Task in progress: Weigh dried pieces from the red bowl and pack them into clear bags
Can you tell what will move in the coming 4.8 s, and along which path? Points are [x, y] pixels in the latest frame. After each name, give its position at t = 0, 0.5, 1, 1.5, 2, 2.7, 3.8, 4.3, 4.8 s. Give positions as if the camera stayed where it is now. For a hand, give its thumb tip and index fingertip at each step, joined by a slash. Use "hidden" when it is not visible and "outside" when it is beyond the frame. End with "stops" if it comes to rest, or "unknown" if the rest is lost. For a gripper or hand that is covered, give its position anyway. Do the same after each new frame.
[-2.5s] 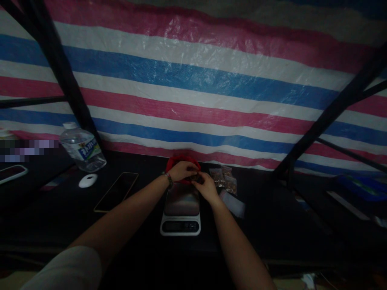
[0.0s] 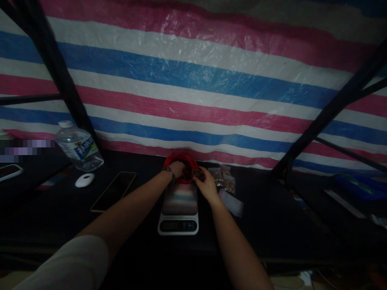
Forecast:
small clear cup: [199, 175] [199, 175] [198, 177] [197, 176] [196, 176] [195, 175] [181, 195] stops
left hand: [184, 174]/[184, 174] [182, 171]/[185, 172] [194, 172]/[198, 170] [193, 168]/[198, 166] [195, 170]/[198, 166] [181, 165]/[188, 162] [168, 174]/[173, 171] [169, 172]/[173, 171] [174, 173]/[179, 169]
right hand: [196, 177]/[198, 166] [195, 178]/[197, 167] [193, 179]/[195, 170] [193, 179]/[195, 169] [193, 179]/[195, 170] [192, 179]/[194, 170] [194, 177]/[188, 177] [199, 173]/[195, 177] [194, 169]/[188, 165]

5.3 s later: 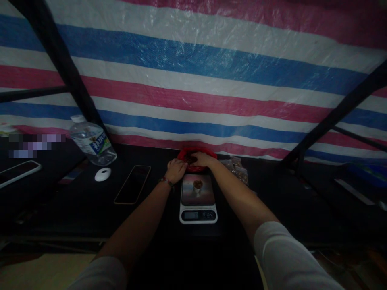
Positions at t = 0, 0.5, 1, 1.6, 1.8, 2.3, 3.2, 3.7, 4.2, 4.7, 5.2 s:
small clear cup: [198, 186] [198, 186] [198, 186] [198, 186] [198, 186] [198, 186] [198, 186] [196, 183] [191, 179] [193, 182] [193, 182]
small clear zip bag: hidden hidden hidden hidden hidden hidden hidden [241, 190] [241, 191] [242, 180] [196, 160]
pinch of brown dried pieces: hidden hidden hidden [193, 162] [194, 161] [200, 179] [203, 183] stops
left hand: [187, 164]/[186, 168] [185, 163]/[186, 170] [186, 163]/[186, 170] [185, 163]/[186, 170] [185, 163]/[186, 170] [185, 164]/[187, 168] [184, 166]/[188, 168] [202, 195]/[208, 176] [196, 187]/[201, 171] [193, 175]/[197, 165] [190, 167]/[190, 166]
right hand: [191, 166]/[189, 160] [191, 165]/[189, 162] [194, 164]/[190, 164] [194, 162]/[191, 162] [197, 161]/[193, 161] [202, 181]/[198, 180] [211, 175]/[205, 172] [248, 197]/[245, 188] [246, 201]/[241, 197] [248, 183]/[244, 183] [206, 154]/[202, 151]

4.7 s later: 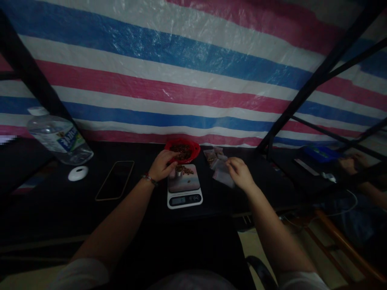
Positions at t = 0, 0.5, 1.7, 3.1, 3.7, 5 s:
small clear zip bag: [222, 164] [180, 149] [177, 160] [171, 154] [171, 159] [163, 156]
left hand: [177, 163]/[181, 155] [174, 156]/[175, 156] [177, 160]/[178, 162] [177, 161]/[175, 166] [176, 165]/[176, 150] [169, 157]/[166, 151]
right hand: [227, 166]/[224, 166] [188, 143]/[185, 140] [180, 160]/[175, 158] [181, 161]/[174, 158] [178, 156]/[174, 154] [185, 157]/[181, 156]

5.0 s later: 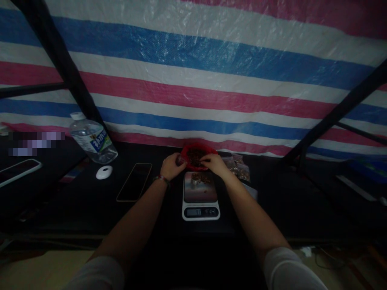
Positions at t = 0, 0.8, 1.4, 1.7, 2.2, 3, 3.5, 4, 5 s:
small clear cup: [195, 180] [195, 180] [195, 180] [195, 180] [195, 180] [197, 178] [204, 166] [201, 168] [221, 166]
small clear zip bag: [180, 161] [181, 160] [182, 161] [183, 162] [184, 162] [183, 162] [190, 167] [192, 169] [177, 159]
left hand: [186, 163]/[183, 156] [187, 163]/[183, 157] [189, 166]/[185, 156] [189, 167]/[187, 156] [191, 167]/[188, 157] [190, 166]/[188, 158] [196, 174]/[194, 161] [199, 176]/[197, 163] [185, 160]/[180, 150]
right hand: [202, 163]/[198, 162] [210, 173]/[206, 172] [213, 165]/[209, 165] [215, 162]/[211, 161] [215, 163]/[211, 161] [197, 185]/[195, 173] [202, 172]/[202, 162] [201, 174]/[199, 165] [220, 171]/[216, 165]

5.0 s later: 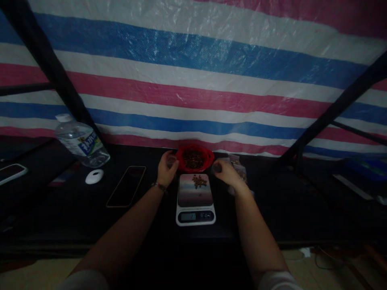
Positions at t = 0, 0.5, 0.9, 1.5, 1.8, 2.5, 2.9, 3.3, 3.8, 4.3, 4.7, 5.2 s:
small clear zip bag: [171, 161] [178, 164] [179, 164] [183, 168] [183, 171] [181, 169] stops
pinch of brown dried pieces: [199, 181] [199, 181] [197, 181] [196, 181] [195, 177] [186, 169] hidden hidden hidden hidden hidden hidden
left hand: [179, 162]/[174, 152] [185, 166]/[180, 155] [185, 167]/[181, 155] [188, 174]/[188, 160] [188, 177]/[189, 163] [187, 174]/[187, 164] [187, 172]/[186, 161] [188, 173]/[187, 162] [187, 174]/[187, 163] [188, 176]/[189, 164] [187, 173]/[187, 162] [186, 172]/[186, 161]
right hand: [217, 173]/[212, 166] [204, 172]/[199, 171] [194, 185]/[191, 185] [195, 183]/[191, 183] [194, 177]/[191, 177] [189, 166]/[183, 168] [203, 195]/[201, 186] [202, 185]/[198, 188] [202, 189]/[197, 191] [188, 172]/[184, 172] [190, 172]/[187, 173] [191, 183]/[189, 183]

